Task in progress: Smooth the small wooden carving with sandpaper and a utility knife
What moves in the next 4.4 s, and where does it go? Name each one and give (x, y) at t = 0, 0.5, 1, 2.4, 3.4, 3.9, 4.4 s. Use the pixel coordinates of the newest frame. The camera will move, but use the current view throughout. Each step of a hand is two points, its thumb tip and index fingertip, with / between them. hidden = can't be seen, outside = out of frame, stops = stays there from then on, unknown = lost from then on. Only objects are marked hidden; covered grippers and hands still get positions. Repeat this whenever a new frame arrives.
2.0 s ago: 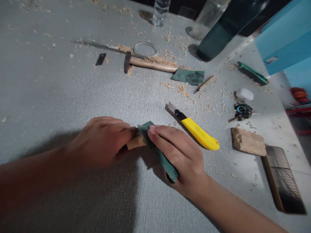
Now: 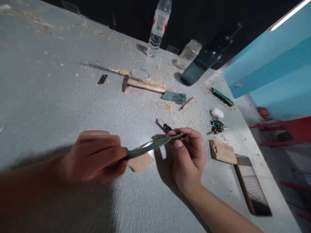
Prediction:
green-backed brown sandpaper sheet: (153, 146) (132, 132) (130, 134) (133, 113) (117, 175) (132, 156) (136, 135)
left hand: (126, 156)/(124, 163) (117, 131)/(112, 137) (140, 104)/(142, 82) (112, 96)/(114, 81) (125, 161)/(124, 146) (130, 176)/(130, 160) (134, 180)/(131, 164)
right hand: (177, 142)/(182, 133) (183, 130)/(182, 122) (198, 91)/(174, 89) (154, 119)/(136, 116) (112, 158)/(112, 114) (121, 136)/(125, 93) (138, 110)/(146, 76)

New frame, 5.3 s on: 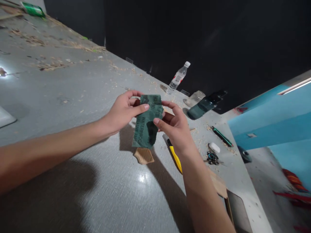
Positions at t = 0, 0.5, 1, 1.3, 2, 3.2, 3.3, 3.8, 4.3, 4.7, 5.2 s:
green-backed brown sandpaper sheet: (148, 122) (149, 127) (151, 137) (151, 127) (155, 131) (149, 132) (149, 131) (150, 133) (150, 132) (152, 128) (154, 117)
left hand: (150, 107)/(145, 98) (157, 119)/(156, 113) (157, 130)/(156, 125) (152, 113)/(149, 109) (152, 121)/(152, 118) (152, 118)/(151, 112) (151, 118)/(150, 112) (152, 116)/(152, 114) (151, 116)/(151, 113) (150, 112)/(149, 113) (148, 126)/(149, 129)
right hand: (153, 118)/(161, 105) (158, 114)/(160, 109) (158, 114)/(165, 113) (157, 117)/(163, 115) (164, 118)/(163, 115) (157, 121)/(159, 115) (156, 121)/(159, 112) (157, 120)/(160, 117) (155, 119)/(159, 114) (157, 115)/(162, 110) (159, 109)/(160, 115)

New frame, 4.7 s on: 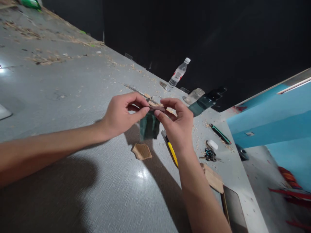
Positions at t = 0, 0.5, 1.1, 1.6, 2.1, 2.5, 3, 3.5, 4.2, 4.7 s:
green-backed brown sandpaper sheet: (150, 124) (153, 112) (147, 112) (161, 107) (160, 107) (159, 110) (162, 109) (212, 114) (183, 103) (148, 146)
left hand: (148, 107)/(147, 108) (146, 122)/(148, 125) (152, 134)/(153, 136) (143, 98)/(141, 91) (144, 95)/(143, 95) (155, 103)/(152, 101) (160, 107)/(146, 107) (164, 119)/(156, 119) (149, 142)/(149, 135) (141, 156)/(136, 146)
right hand: (156, 110)/(161, 105) (158, 105)/(159, 110) (153, 112)/(155, 114) (167, 107)/(166, 97) (167, 107)/(167, 98) (162, 106)/(161, 101) (171, 103)/(172, 101) (190, 99)/(199, 103) (190, 102)/(190, 96) (156, 164)/(144, 142)

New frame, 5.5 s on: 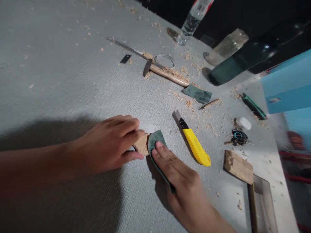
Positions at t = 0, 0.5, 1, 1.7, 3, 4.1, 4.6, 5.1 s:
green-backed brown sandpaper sheet: (156, 152) (156, 151) (172, 138) (168, 142) (152, 143) (158, 145) (155, 152) (156, 145)
left hand: (142, 151)/(139, 137) (143, 151)/(138, 136) (141, 150)/(136, 136) (140, 166)/(127, 154) (141, 158)/(140, 160) (141, 158)/(138, 157) (139, 154)/(136, 157) (140, 157)/(134, 158)
right hand: (167, 167)/(147, 143) (168, 172)/(148, 146) (175, 150)/(168, 133) (174, 156)/(165, 137) (161, 164)/(147, 144) (168, 167)/(153, 146) (165, 172)/(153, 153) (166, 169)/(152, 150)

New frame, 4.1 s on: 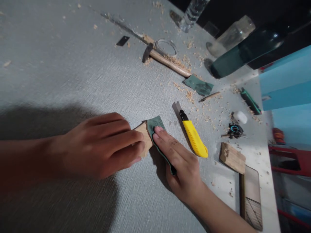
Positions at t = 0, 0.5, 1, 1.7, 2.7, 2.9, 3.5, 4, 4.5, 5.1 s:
green-backed brown sandpaper sheet: (158, 137) (154, 144) (157, 137) (151, 136) (153, 137) (151, 139) (151, 140) (153, 142) (153, 144) (155, 148)
small wooden carving: (143, 137) (142, 137) (144, 139) (140, 147) (139, 151) (136, 151) hidden hidden hidden (158, 128)
left hand: (140, 150)/(137, 150) (137, 146)/(135, 149) (138, 149)/(132, 150) (135, 150)/(133, 155) (139, 151)/(149, 144) (139, 151)/(146, 142) (141, 146)/(141, 144) (139, 147)/(148, 144) (139, 141)/(149, 136) (134, 153)/(140, 155)
right hand: (167, 159)/(153, 137) (165, 164)/(153, 145) (165, 161)/(153, 142) (161, 162)/(147, 144) (150, 167)/(140, 157) (149, 166)/(141, 157) (150, 163)/(144, 159) (150, 164)/(143, 160) (148, 164)/(144, 162) (150, 168)/(147, 169)

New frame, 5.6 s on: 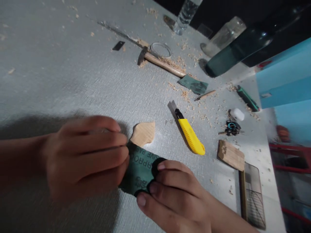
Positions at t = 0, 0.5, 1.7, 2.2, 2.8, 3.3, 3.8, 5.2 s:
green-backed brown sandpaper sheet: (142, 171) (159, 155) (153, 129) (151, 130) (159, 132) (171, 131) (164, 129) (183, 137)
left hand: (121, 152)/(116, 162) (133, 176)/(134, 162) (136, 144)/(144, 144) (139, 143)/(143, 142) (138, 144)/(143, 145) (132, 142)/(141, 143) (136, 143)/(143, 143) (134, 138)/(148, 135)

